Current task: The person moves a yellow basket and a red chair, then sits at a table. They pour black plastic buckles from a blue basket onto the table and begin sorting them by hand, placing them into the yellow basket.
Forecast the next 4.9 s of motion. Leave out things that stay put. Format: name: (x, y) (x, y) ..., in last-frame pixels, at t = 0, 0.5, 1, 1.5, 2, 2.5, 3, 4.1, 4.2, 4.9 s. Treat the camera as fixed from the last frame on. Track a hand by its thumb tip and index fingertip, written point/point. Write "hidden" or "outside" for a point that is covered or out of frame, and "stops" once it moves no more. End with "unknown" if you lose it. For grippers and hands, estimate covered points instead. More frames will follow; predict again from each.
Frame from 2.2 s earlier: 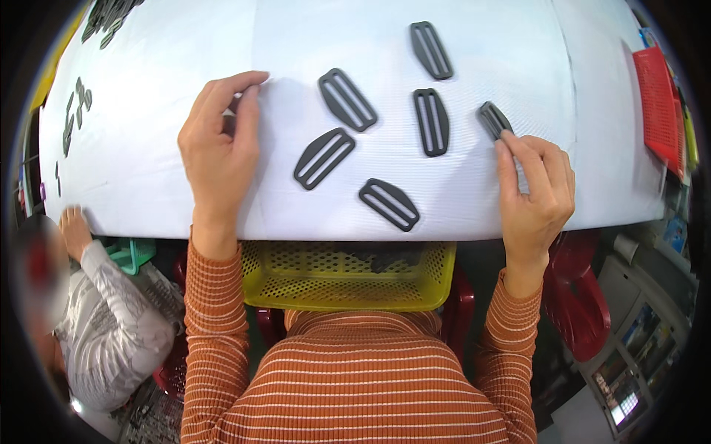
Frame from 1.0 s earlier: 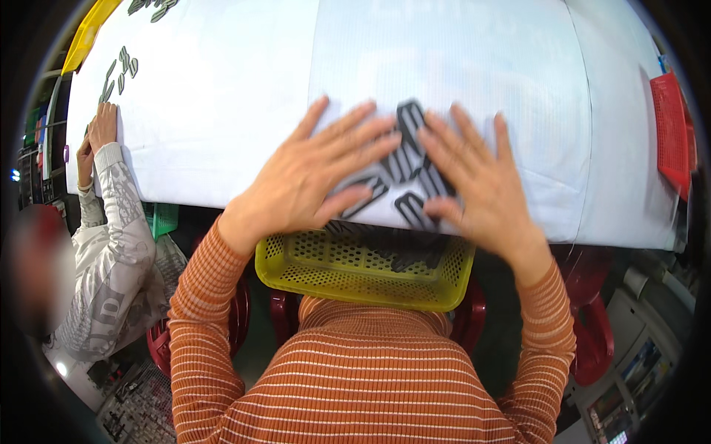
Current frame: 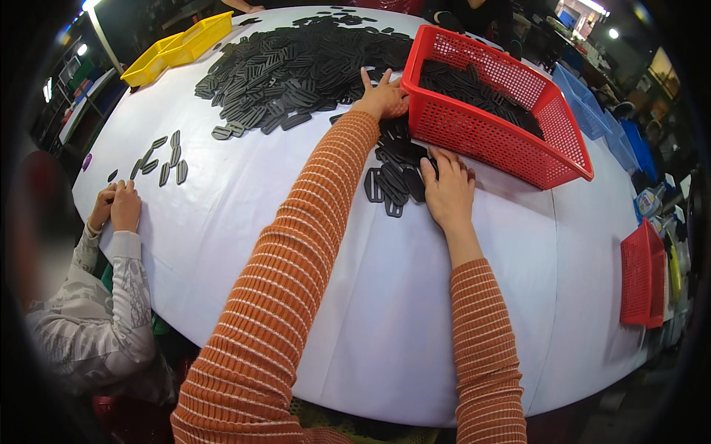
black plastic buckle: hidden hidden (373, 334) (387, 364) (387, 364) (387, 364) (387, 364) hidden hidden hidden
black plastic buckle: hidden hidden hidden (366, 323) (358, 345) (362, 330) (362, 330) hidden hidden hidden
black plastic buckle: hidden hidden (395, 317) (401, 325) (409, 348) (410, 336) (410, 336) hidden hidden hidden
black plastic buckle: hidden hidden (404, 285) (404, 285) (404, 285) (394, 298) (399, 310) hidden hidden hidden
black plastic buckle: hidden hidden (381, 260) (381, 260) (381, 260) (386, 263) (361, 306) hidden hidden hidden
black plastic buckle: hidden hidden (441, 295) (437, 296) (437, 296) (437, 296) (437, 296) (437, 296) (424, 302) (399, 345)
black plastic buckle: hidden hidden (468, 279) (457, 287) stops
black plastic buckle: hidden hidden hidden hidden hidden hidden (449, 329) (437, 341) (416, 365) (414, 371)
left hand: (409, 100)/(410, 87) (410, 199)/(416, 191) (363, 326)/(385, 321) (343, 344)/(366, 330) (349, 351)/(362, 339) (372, 274)/(382, 258) (330, 317)/(343, 297) (396, 319)/(424, 308) (404, 307)/(431, 295) (386, 297)/(398, 287)
right hand: (421, 162)/(432, 149) (420, 163)/(415, 156) (458, 315)/(455, 299) (401, 358)/(404, 339) (402, 344)/(410, 331) (412, 304)/(411, 297) (427, 371)/(415, 352) (438, 353)/(444, 344) (425, 371)/(429, 359) (458, 306)/(464, 296)

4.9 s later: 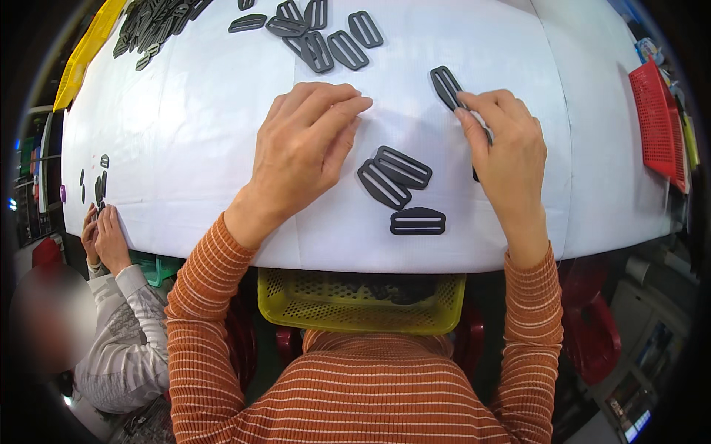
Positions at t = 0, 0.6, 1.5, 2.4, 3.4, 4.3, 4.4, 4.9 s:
black plastic buckle: (449, 89) (434, 105) (432, 138) (433, 135) (432, 123) hidden hidden hidden
black plastic buckle: (366, 29) (366, 29) (366, 29) hidden hidden (370, 37) (403, 45) (443, 54)
black plastic buckle: hidden hidden hidden hidden hidden (366, 66) (392, 97) (430, 200)
left hand: (351, 122)/(362, 103) (419, 124)/(412, 91) (413, 142)/(435, 120) (413, 135)/(435, 116) (314, 25)/(313, 22) (355, 30)/(350, 16) (388, 57)/(388, 35) (348, 158)/(365, 116)

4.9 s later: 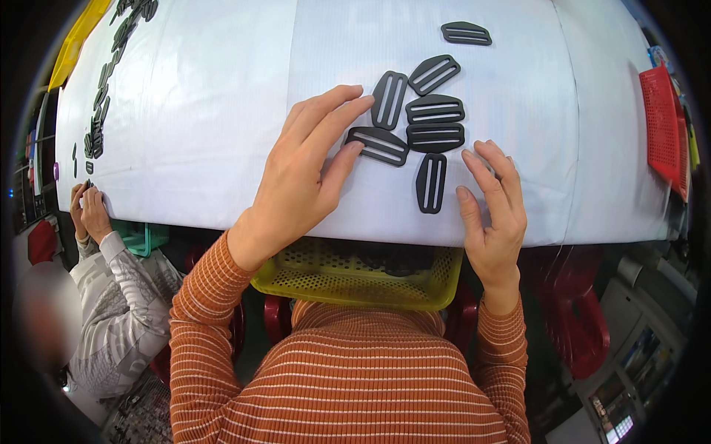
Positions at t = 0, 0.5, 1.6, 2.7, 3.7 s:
black plastic buckle: (467, 33) (467, 33) (481, 34) (510, 87) hidden
black plastic buckle: (389, 100) (389, 100) (386, 106) (350, 106) (350, 106)
black plastic buckle: (435, 110) (435, 110) (435, 110) (435, 110) (440, 153)
black plastic buckle: (435, 137) (471, 151) (483, 183) (483, 183) hidden
black plastic buckle: (377, 145) (380, 148) (388, 175) stops
left hand: (347, 144)/(370, 99) (355, 165)/(370, 124) (372, 133)/(379, 103) (354, 169)/(320, 73) (302, 170)/(274, 74)
right hand: (462, 189)/(467, 152) (473, 179)/(478, 154) (503, 49)/(496, 30) (469, 141)/(491, 78) (410, 188)/(419, 91)

